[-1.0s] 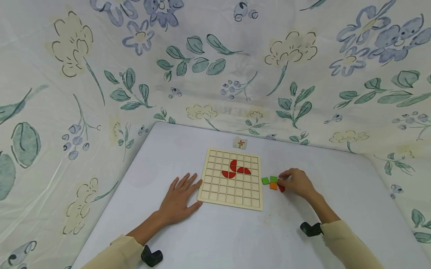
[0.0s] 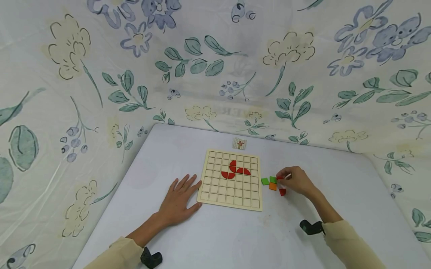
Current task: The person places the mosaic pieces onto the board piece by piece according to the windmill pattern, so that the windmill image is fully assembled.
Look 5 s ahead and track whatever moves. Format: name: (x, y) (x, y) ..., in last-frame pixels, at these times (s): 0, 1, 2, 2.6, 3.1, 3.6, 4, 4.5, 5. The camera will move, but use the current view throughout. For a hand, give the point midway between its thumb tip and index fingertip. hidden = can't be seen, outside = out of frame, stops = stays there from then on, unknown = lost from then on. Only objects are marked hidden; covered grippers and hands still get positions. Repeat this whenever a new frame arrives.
red quarter-circle tile: (280, 179) (255, 170) (240, 177) stops
right hand: (273, 180) (249, 172) (235, 175) (251, 177) (260, 179) (269, 183) (279, 191) (278, 193) (274, 193)

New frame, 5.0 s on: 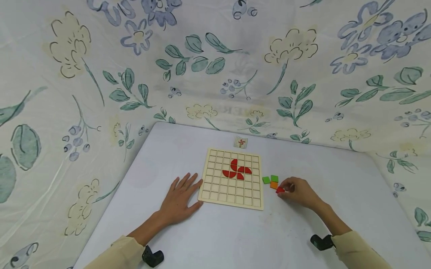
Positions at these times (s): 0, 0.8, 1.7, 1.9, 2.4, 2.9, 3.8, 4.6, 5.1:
red quarter-circle tile: (280, 191) (274, 191) (252, 185) (247, 184) (241, 183) stops
right hand: (275, 192) (269, 192) (250, 185) (245, 185) (238, 183) (238, 183) (263, 179) (273, 179) (272, 180)

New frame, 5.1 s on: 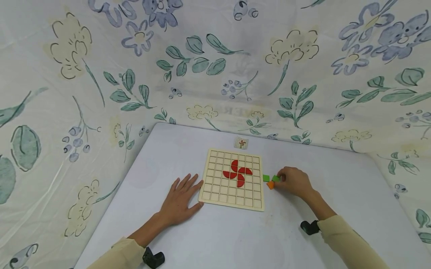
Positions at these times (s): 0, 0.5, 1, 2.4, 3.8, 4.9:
green square tile: (276, 179) (262, 175) (236, 180) (232, 182) stops
orange square tile: (271, 185) (271, 185) hidden hidden (272, 185) (245, 186)
right hand: (273, 181) (258, 177) (235, 182) (241, 181) (269, 187) (241, 188)

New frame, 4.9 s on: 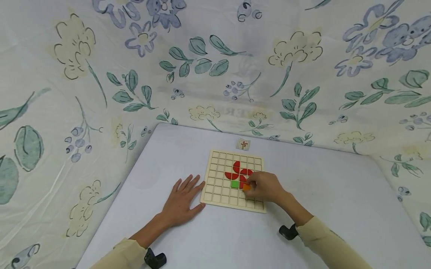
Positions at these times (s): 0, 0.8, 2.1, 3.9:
orange square tile: (247, 188) (235, 192) stops
right hand: (243, 190) (230, 193) (264, 182) unknown

